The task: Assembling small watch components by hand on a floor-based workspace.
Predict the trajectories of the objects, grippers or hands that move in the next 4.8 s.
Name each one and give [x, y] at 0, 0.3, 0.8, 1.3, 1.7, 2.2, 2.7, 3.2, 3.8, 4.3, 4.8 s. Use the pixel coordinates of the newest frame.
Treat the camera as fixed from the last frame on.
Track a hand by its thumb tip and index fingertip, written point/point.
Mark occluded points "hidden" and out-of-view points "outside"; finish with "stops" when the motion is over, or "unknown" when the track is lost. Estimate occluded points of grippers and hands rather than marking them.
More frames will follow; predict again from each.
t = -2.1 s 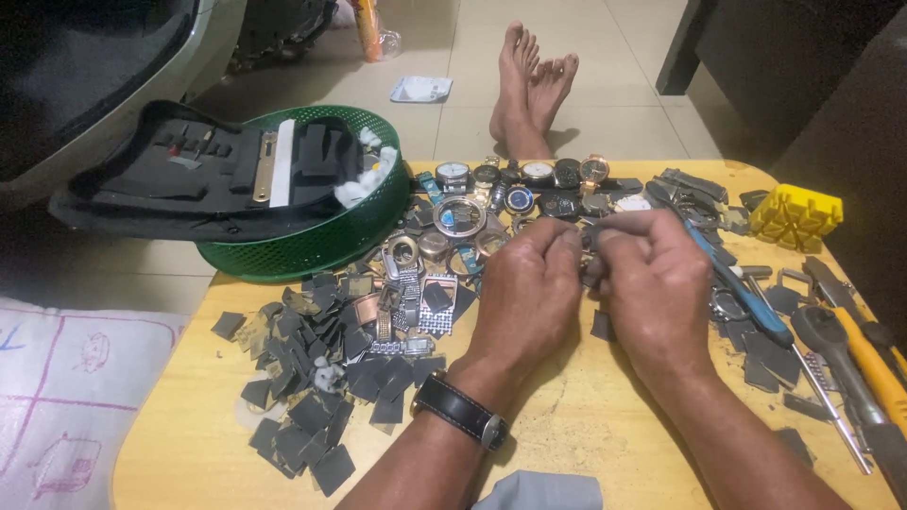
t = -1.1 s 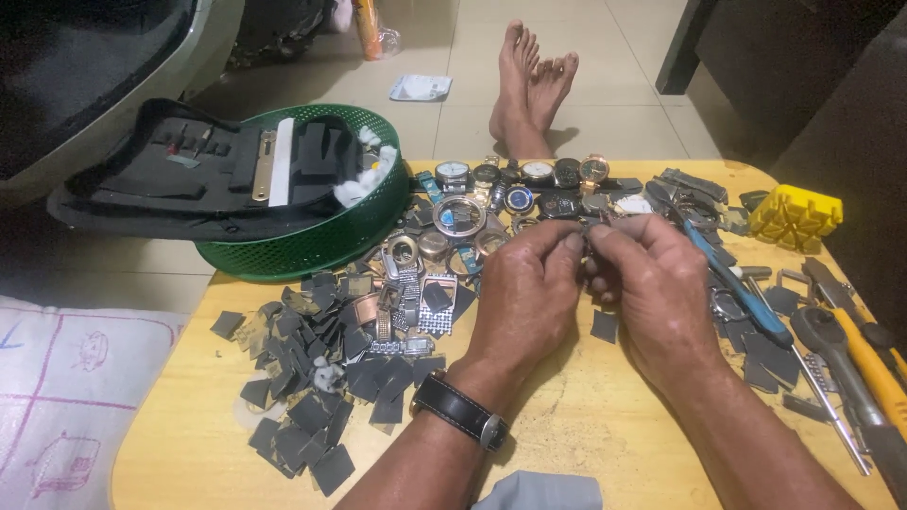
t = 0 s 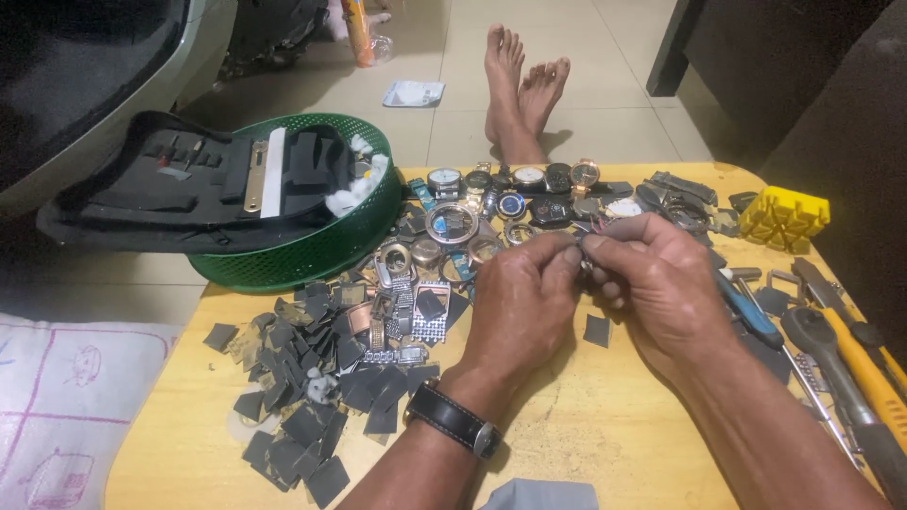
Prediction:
left hand: [563, 257]/[592, 255] [565, 259]/[591, 255] [558, 255]/[587, 247] [560, 255]/[583, 246] [556, 256]/[577, 242] [573, 255]/[591, 243] [569, 261]/[593, 249] [574, 262]/[601, 258] [566, 260]/[592, 252] [571, 262]/[595, 252] [584, 264]/[607, 258]
right hand: [592, 242]/[603, 235] [592, 240]/[599, 236] [594, 239]/[597, 239] [598, 248]/[598, 231] [605, 228]/[602, 231] [605, 233]/[601, 241] stops

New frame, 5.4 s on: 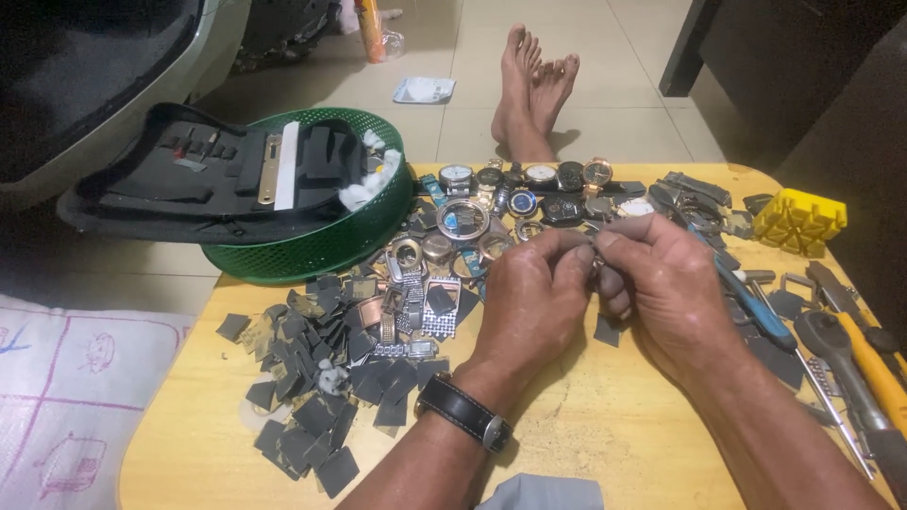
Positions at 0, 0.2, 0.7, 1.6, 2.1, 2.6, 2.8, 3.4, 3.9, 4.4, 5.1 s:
small metal watch case: [595, 254] [596, 246] [597, 243] [594, 241] [593, 240] [579, 236] [580, 234] [569, 229] [589, 240] stops
small dark sandpaper piece: hidden hidden [621, 219] [608, 227] [602, 231] [583, 229] [587, 227] [599, 230] [600, 223] [590, 233] hidden
left hand: [575, 258]/[593, 251] [586, 261]/[606, 252] [574, 254]/[595, 243] [603, 234]/[606, 238] [583, 251]/[603, 236] [561, 244]/[576, 230] [564, 243]/[582, 229] [559, 239]/[565, 223] [569, 238]/[588, 225] [564, 242]/[581, 241] [562, 245]/[582, 243]
right hand: [606, 235]/[604, 233] [605, 232]/[606, 228] [631, 219]/[626, 214] [620, 220]/[611, 221] [612, 227]/[609, 216] [578, 238]/[588, 214] [601, 229]/[595, 217] [601, 239]/[602, 215] [599, 233]/[597, 230] [597, 242]/[594, 224] [594, 242]/[596, 226]

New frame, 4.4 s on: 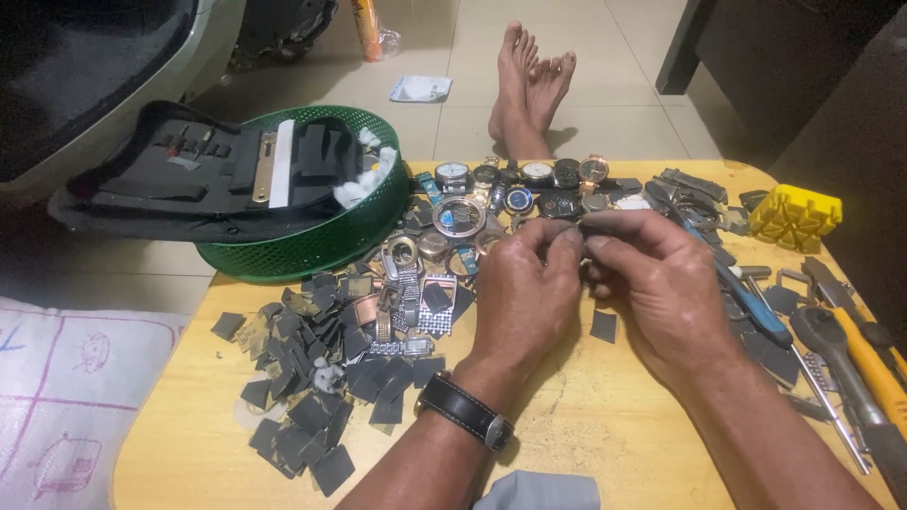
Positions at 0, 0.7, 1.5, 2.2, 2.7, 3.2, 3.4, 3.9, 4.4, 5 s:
left hand: [561, 240]/[578, 239] [559, 243]/[579, 241] [549, 239]/[566, 219] [554, 248]/[576, 242] [554, 250]/[567, 239] [557, 249]/[570, 237] [564, 252]/[579, 243] [564, 251]/[573, 231] [559, 250]/[561, 222] [555, 249]/[560, 222]

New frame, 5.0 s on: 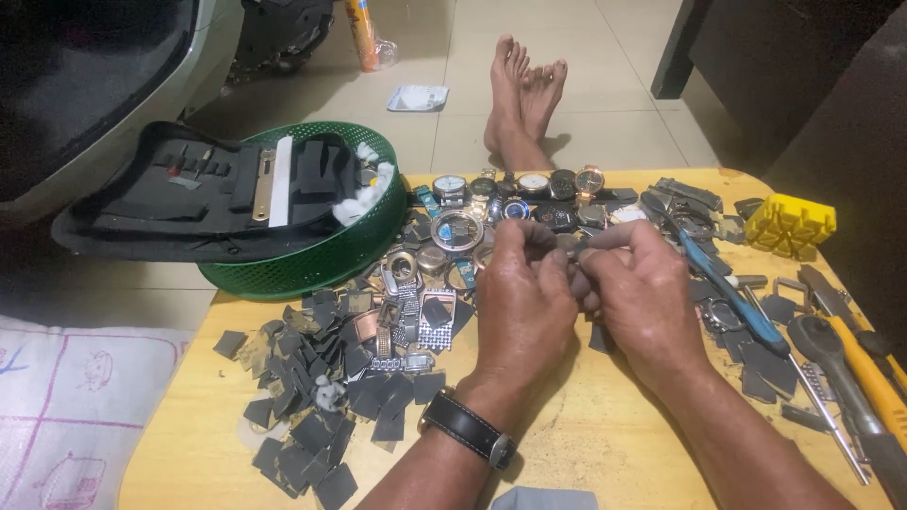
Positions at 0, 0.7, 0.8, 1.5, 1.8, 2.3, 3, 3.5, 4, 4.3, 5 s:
left hand: [551, 261]/[555, 234] [567, 269]/[581, 245] [564, 265]/[571, 235] [566, 277]/[562, 245] [548, 274]/[550, 246] [559, 269]/[566, 243] [556, 276]/[551, 231] [556, 271]/[548, 224] [549, 267]/[539, 222] [557, 268]/[549, 221] [553, 262]/[551, 219]
right hand: [590, 257]/[584, 245] [596, 252]/[594, 240] [598, 258]/[595, 243] [589, 262]/[579, 252] [573, 262]/[561, 252] [600, 257]/[594, 242] [581, 257]/[576, 241] [585, 259]/[577, 238] [572, 263]/[567, 242] [580, 257]/[575, 237] [593, 249]/[585, 229]

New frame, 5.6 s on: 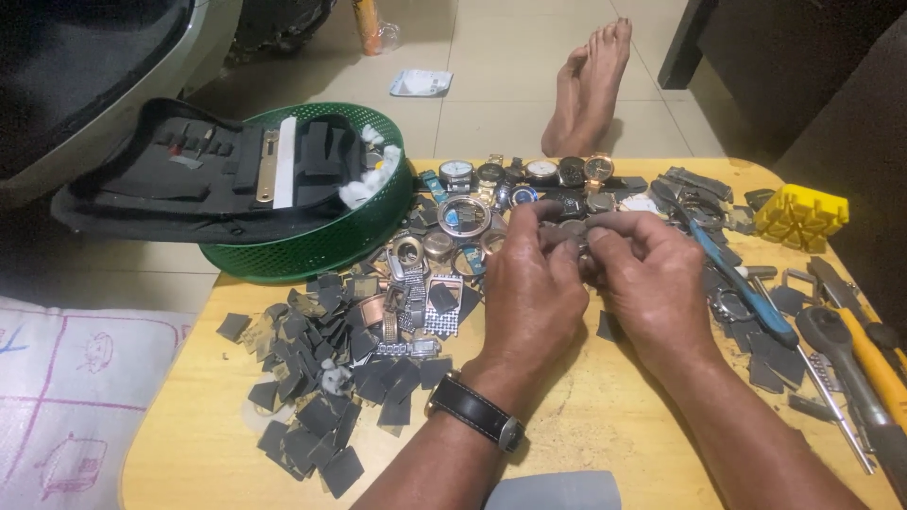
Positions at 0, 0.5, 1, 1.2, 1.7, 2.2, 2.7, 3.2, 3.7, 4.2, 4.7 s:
small metal watch case: [572, 229] [572, 231] [573, 230] [573, 232] [578, 231] [586, 235] [585, 239] [588, 237] [589, 241] [595, 236] [588, 234]
left hand: [561, 249]/[556, 205] [561, 248]/[554, 207] [560, 248]/[555, 211] [549, 240]/[545, 208] [555, 240]/[567, 212] [575, 240]/[586, 227] [567, 247]/[582, 233] [567, 244]/[582, 230] [564, 243]/[585, 240] stops
right hand: [595, 240]/[591, 223] [595, 242]/[590, 228] [605, 240]/[596, 222] [597, 243]/[590, 226] [600, 239]/[596, 223] [599, 231]/[585, 223] [596, 236]/[593, 215] [604, 233]/[603, 214] [600, 235]/[592, 216] [611, 225]/[602, 207] [596, 230]/[586, 212]

